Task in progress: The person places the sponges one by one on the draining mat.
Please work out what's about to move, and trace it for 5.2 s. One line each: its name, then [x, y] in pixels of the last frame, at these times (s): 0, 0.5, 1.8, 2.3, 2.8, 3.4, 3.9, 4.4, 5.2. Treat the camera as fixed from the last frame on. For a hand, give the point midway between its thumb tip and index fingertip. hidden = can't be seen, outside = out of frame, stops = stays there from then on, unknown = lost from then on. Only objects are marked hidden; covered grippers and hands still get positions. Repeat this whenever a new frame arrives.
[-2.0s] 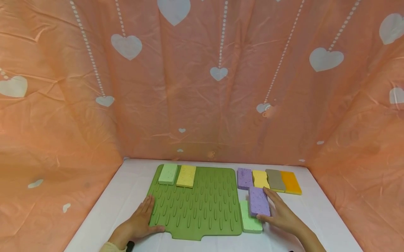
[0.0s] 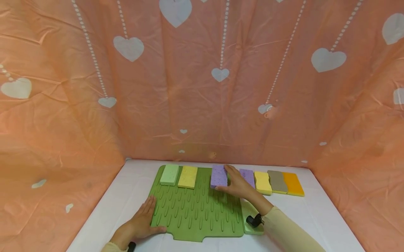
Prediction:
purple sponge: [219, 176] [214, 174] [206, 178] stops
right hand: [218, 176] [213, 174] [204, 177] [207, 178] [213, 182] [222, 189] [231, 196] [243, 205] [252, 219]

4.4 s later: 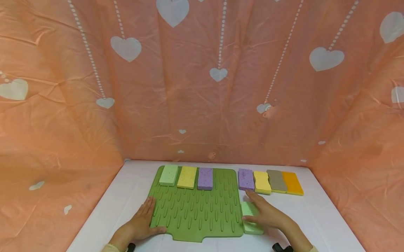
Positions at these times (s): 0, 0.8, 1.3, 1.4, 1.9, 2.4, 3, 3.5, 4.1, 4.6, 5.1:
light green sponge: [250, 215] [250, 215] [252, 217] [252, 217] [253, 215] [251, 210] [247, 201] [241, 195] [236, 190] [233, 188] [230, 183]
right hand: [242, 205] [251, 218] [252, 219] [252, 219] [252, 216] [251, 209] [247, 200] [242, 196] [236, 191] [233, 187] [230, 183]

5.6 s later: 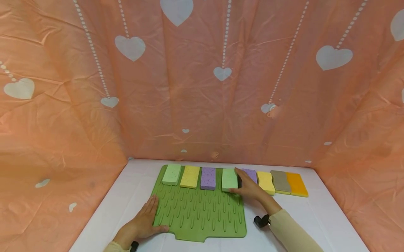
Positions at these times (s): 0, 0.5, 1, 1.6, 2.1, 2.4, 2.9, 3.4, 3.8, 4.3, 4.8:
right hand: [230, 179] [228, 177] [228, 178] [228, 178] [235, 177] [241, 177] [251, 178] [261, 180] [268, 180] [277, 180] [285, 181]

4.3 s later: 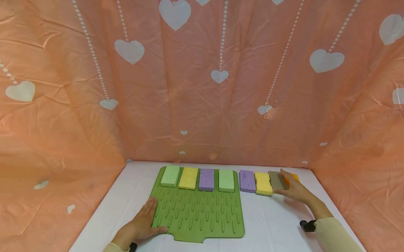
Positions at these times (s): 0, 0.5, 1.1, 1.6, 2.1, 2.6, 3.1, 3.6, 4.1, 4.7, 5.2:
orange-topped sponge: [292, 178] [292, 178] [292, 178] [292, 182] [293, 184] [295, 187] [297, 191] [299, 191] [286, 187] [259, 187] [233, 190]
right hand: [274, 181] [282, 182] [287, 181] [288, 182] [289, 185] [292, 188] [294, 192] [296, 192] [283, 189] [258, 188] [232, 191]

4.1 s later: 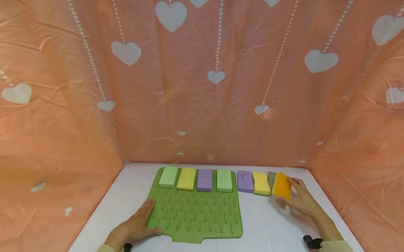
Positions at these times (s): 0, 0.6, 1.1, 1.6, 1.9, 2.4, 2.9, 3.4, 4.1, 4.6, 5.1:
orange-topped sponge: [282, 186] [256, 186] [231, 189] [213, 193] [203, 194] [188, 198] [176, 202] [169, 203] [164, 206] stops
right hand: [280, 188] [256, 188] [230, 191] [212, 193] [201, 195] [186, 198] [174, 201] [167, 202] [161, 205] [162, 207] [163, 204]

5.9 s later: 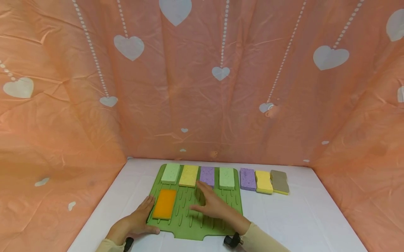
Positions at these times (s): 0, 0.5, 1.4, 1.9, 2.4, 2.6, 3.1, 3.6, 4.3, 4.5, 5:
right hand: [191, 193] [211, 190] [250, 186] [265, 183] [276, 183] [277, 183] [278, 183] [278, 183] [280, 184] [283, 183] [280, 180]

